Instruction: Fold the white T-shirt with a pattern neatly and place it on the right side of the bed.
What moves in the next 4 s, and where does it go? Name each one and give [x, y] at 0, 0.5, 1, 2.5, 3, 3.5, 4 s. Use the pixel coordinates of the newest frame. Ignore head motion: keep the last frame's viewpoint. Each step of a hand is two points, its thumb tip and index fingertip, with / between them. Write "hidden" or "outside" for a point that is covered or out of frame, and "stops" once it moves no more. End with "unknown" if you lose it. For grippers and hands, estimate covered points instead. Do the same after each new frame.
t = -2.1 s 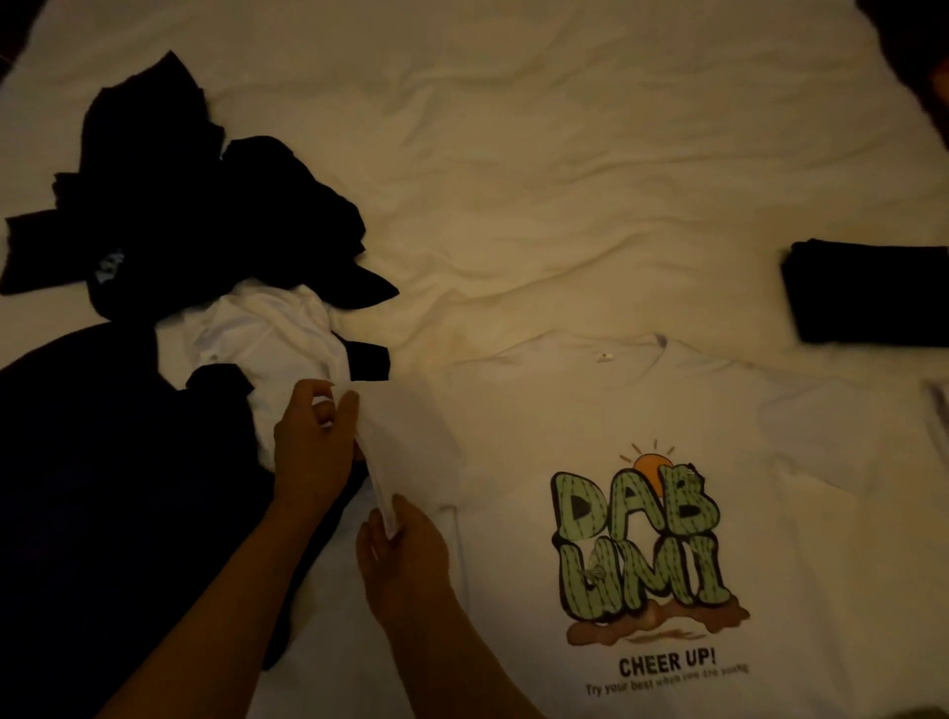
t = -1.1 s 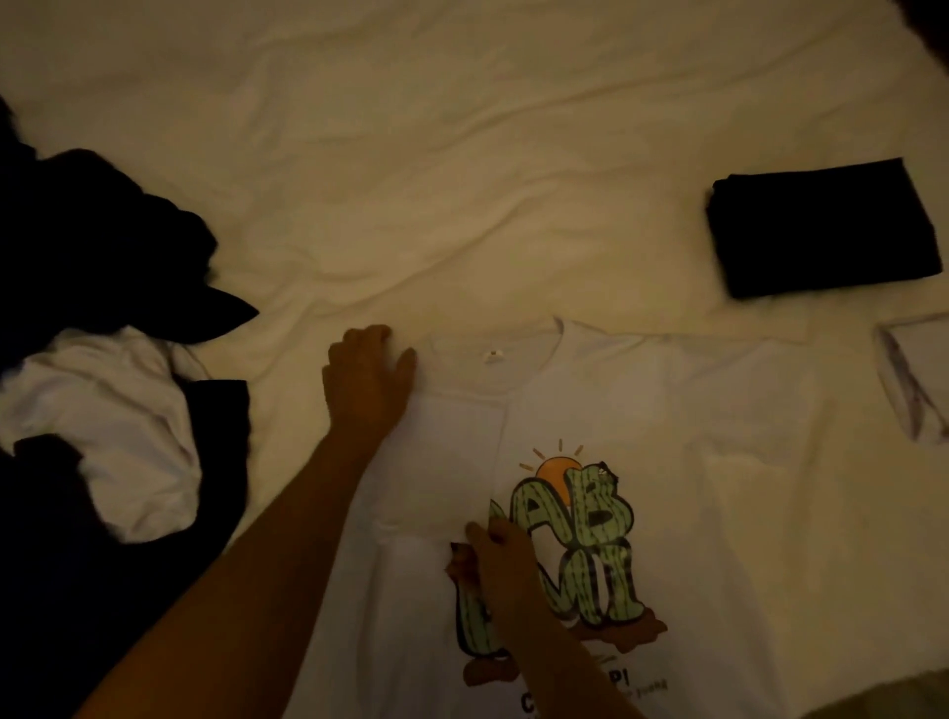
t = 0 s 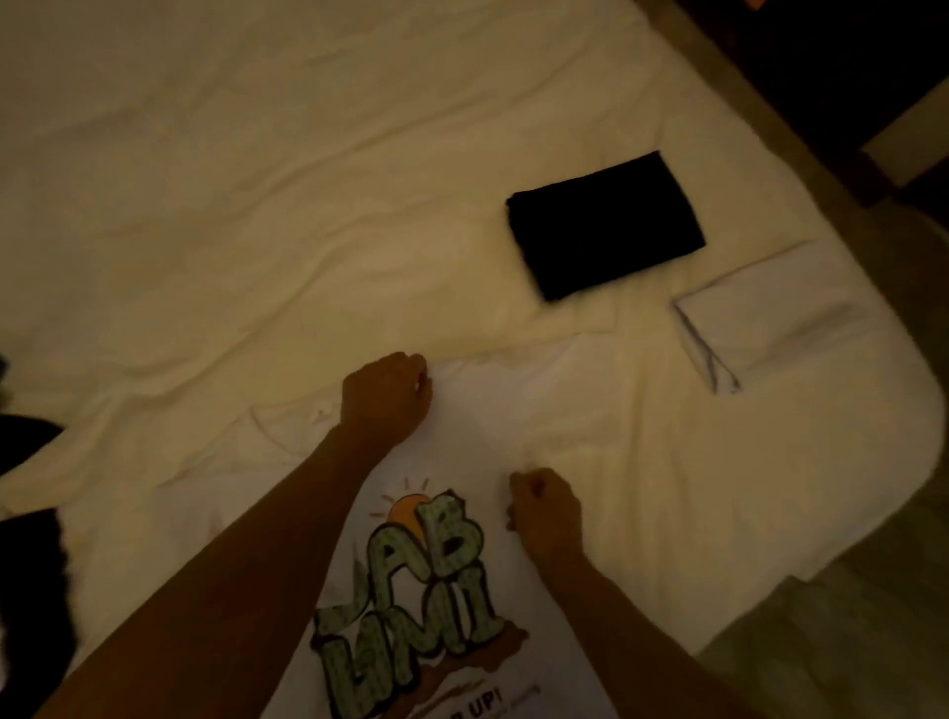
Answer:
white T-shirt with cactus print: [415, 563] [462, 531] [475, 518] [406, 572] [398, 572] [397, 570] [370, 499]
left hand: [427, 370]/[417, 373] [600, 349]/[588, 333] [622, 341]/[622, 333] [368, 538]/[322, 494] [359, 554]/[318, 508] [247, 435]/[235, 445] [213, 337]/[199, 353]
right hand: [515, 471]/[514, 490] [610, 420]/[609, 445] [601, 435]/[619, 451] [409, 494]/[403, 445] [409, 466]/[407, 408] [414, 382]/[435, 371] [394, 303]/[420, 291]

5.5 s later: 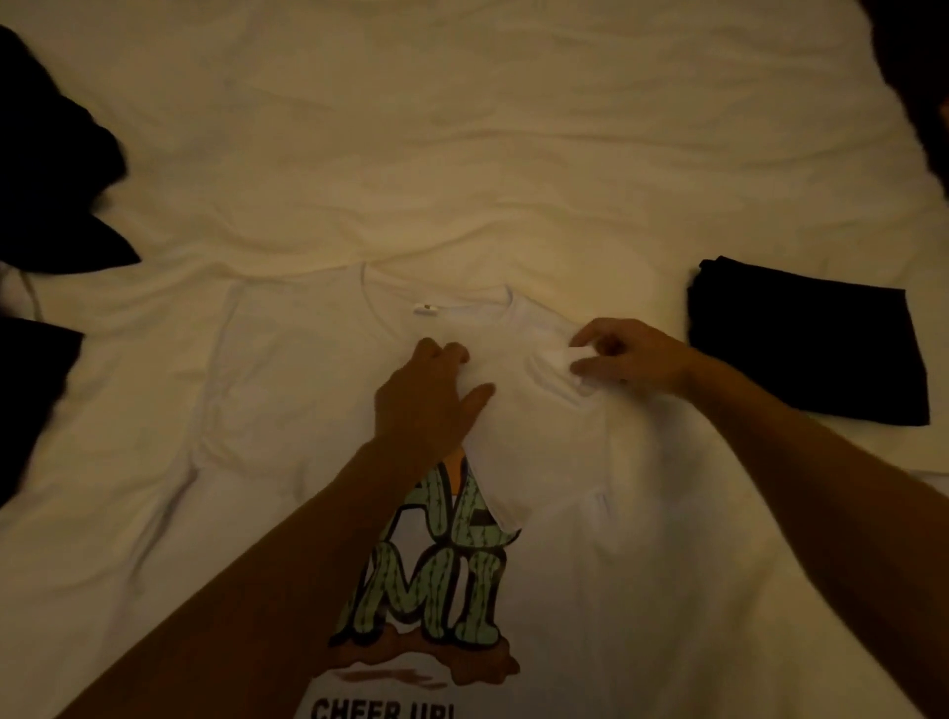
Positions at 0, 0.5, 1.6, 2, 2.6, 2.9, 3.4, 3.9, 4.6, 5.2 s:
white T-shirt with cactus print: [415, 526] [423, 518] [402, 507] [413, 493] [410, 484] [413, 471] [431, 408] [410, 482] [419, 519] [422, 513]
left hand: [487, 382]/[463, 358] [459, 377]/[456, 370] [327, 370]/[309, 334] [319, 295]/[304, 290] [327, 294]/[311, 277] [352, 307]/[329, 275] [339, 150]/[329, 146] [306, 302]/[305, 306] [290, 497]/[306, 464] [257, 298]/[253, 327]
right hand: [573, 369]/[576, 355] [572, 332]/[590, 356] [511, 365]/[539, 324] [516, 338]/[549, 342] [526, 324]/[543, 338] [531, 299]/[544, 311] [572, 175]/[589, 203] [587, 313]/[598, 345] [546, 507]/[521, 483] [598, 343]/[598, 369]

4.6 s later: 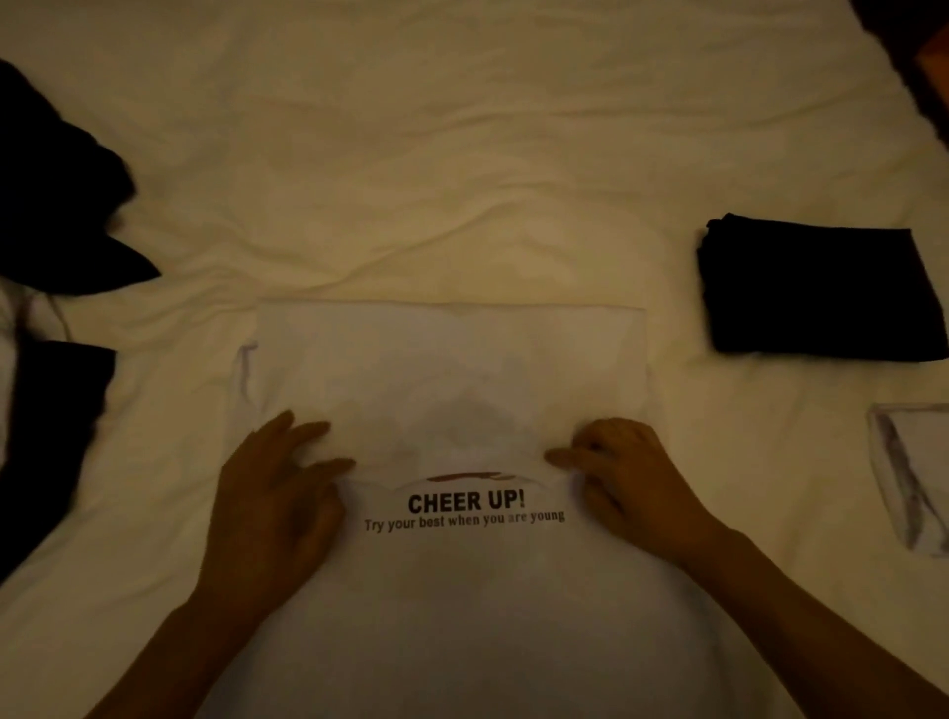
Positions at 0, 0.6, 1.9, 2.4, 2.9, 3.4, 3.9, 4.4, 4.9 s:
white T-shirt with cactus print: [463, 497] [462, 493] [468, 446] [466, 439] [467, 441] [465, 429] [471, 415] [472, 407] [466, 477]
left hand: [337, 486]/[346, 455] [280, 298]/[278, 328] [304, 236]/[272, 226] [428, 290]/[416, 257] [310, 263]/[296, 272] [312, 243]/[311, 264] [315, 234]/[318, 238] [271, 238]/[278, 230] [271, 466]/[273, 449]
right hand: [584, 473]/[556, 454] [616, 311]/[618, 337] [623, 271]/[653, 266] [491, 292]/[510, 258] [606, 289]/[633, 293] [620, 269]/[629, 277] [621, 253]/[629, 256] [675, 270]/[679, 267] [681, 452]/[671, 425]

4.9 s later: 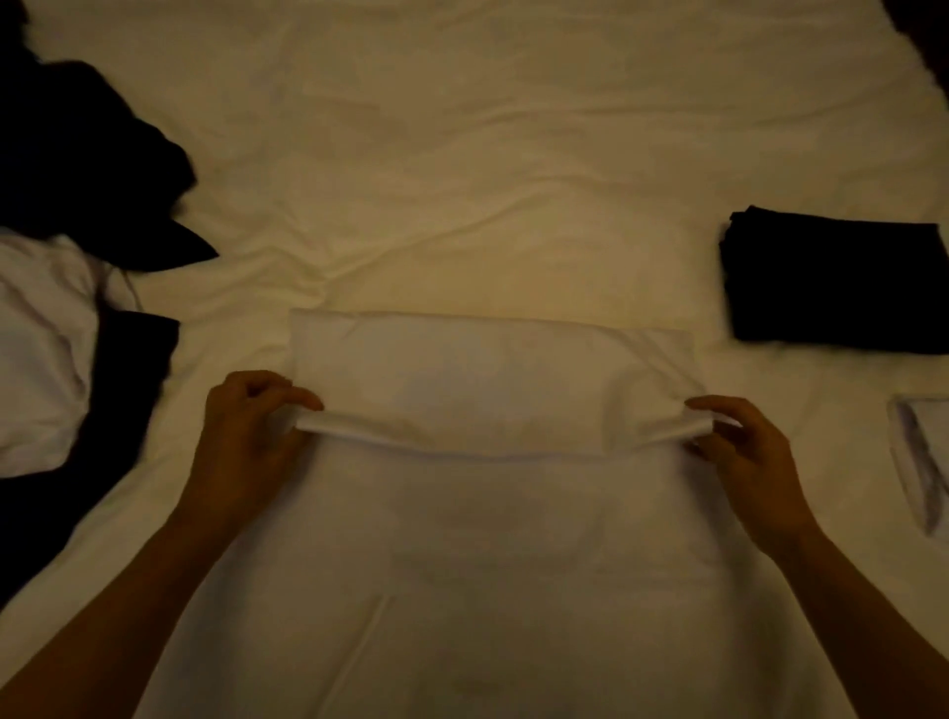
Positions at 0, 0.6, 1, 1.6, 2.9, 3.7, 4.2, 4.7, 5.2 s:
white T-shirt with cactus print: [492, 445] [492, 445] [498, 440] [496, 439] [491, 439] [493, 409] [493, 400] [494, 487] [497, 507]
left hand: [316, 426]/[317, 412] [288, 371]/[300, 367] [331, 292]/[311, 289] [318, 318]/[290, 284] [418, 339]/[407, 316] [328, 269]/[309, 273] [295, 293]/[291, 290] [259, 531]/[271, 512] [356, 534]/[345, 492]
right hand: [699, 431]/[690, 404] [688, 350]/[672, 373] [664, 337]/[675, 328] [672, 339]/[684, 320] [569, 347]/[602, 325] [654, 297]/[679, 292] [685, 313]/[700, 301] [716, 520]/[725, 512] [687, 534]/[674, 501]

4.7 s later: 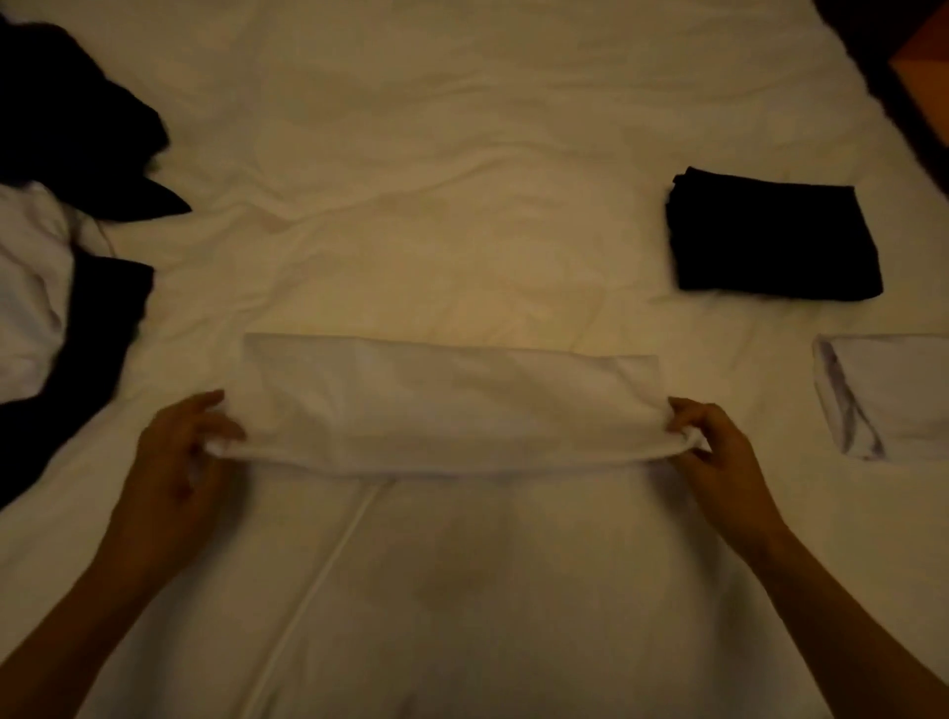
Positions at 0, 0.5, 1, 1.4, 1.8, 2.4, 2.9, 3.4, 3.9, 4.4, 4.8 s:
white T-shirt with cactus print: [457, 409] [459, 426] [454, 425] [455, 425] [453, 423] [478, 425] [493, 425] [368, 408] [333, 415] [343, 426] [338, 431]
left hand: [234, 446]/[245, 436] [327, 446]/[316, 415] [383, 397]/[377, 359] [280, 383]/[251, 360] [262, 373]/[263, 372] [461, 408]/[464, 380] [475, 411]/[470, 384] [277, 364]/[325, 383] [268, 396]/[269, 373] [255, 421]/[254, 379] [250, 424]/[250, 386]
right hand: [658, 439]/[665, 430] [631, 447]/[621, 423] [525, 397]/[544, 366] [616, 393]/[644, 377] [623, 385]/[639, 384] [644, 389]/[634, 404] [618, 380]/[610, 381] [287, 389]/[294, 397] [380, 425]/[377, 405] [390, 418]/[413, 379] [387, 425]/[409, 380]

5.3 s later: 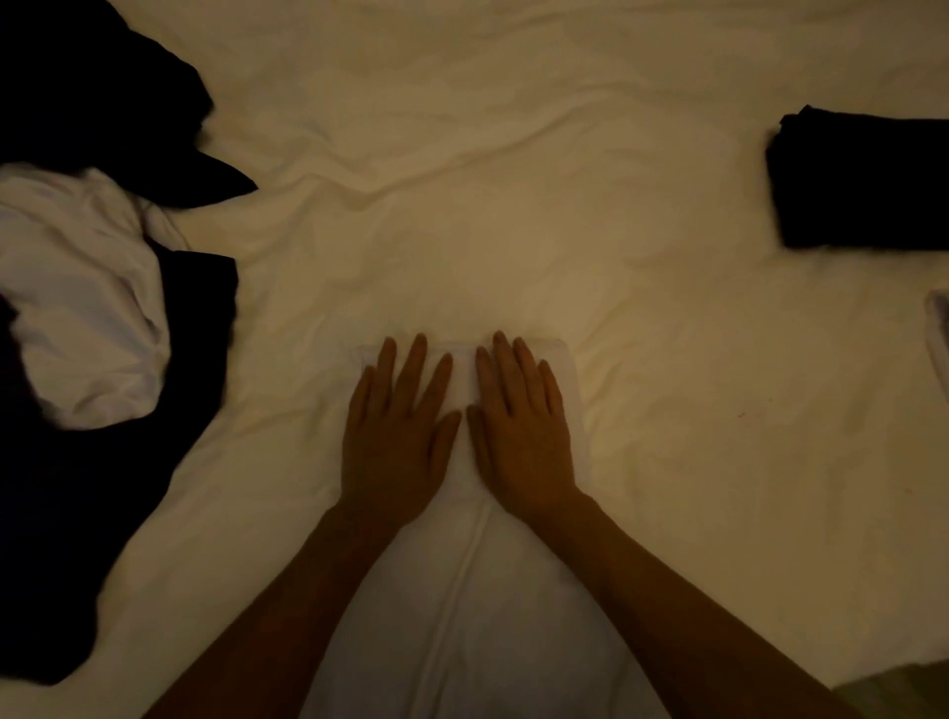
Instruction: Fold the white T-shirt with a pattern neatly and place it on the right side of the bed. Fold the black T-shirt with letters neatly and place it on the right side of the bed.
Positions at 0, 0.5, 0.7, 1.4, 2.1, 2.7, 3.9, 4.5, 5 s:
white T-shirt with cactus print: [463, 422] [472, 421] [482, 424] [913, 437] outside outside outside outside hidden
left hand: [453, 410]/[440, 355] [395, 390]/[351, 360] [408, 387]/[399, 399] [816, 329]/[780, 292] outside outside outside [645, 273]/[703, 199] outside
right hand: [475, 404]/[488, 350] [556, 385]/[580, 358] [551, 384]/[564, 373] outside outside outside outside [883, 133]/[802, 111] outside

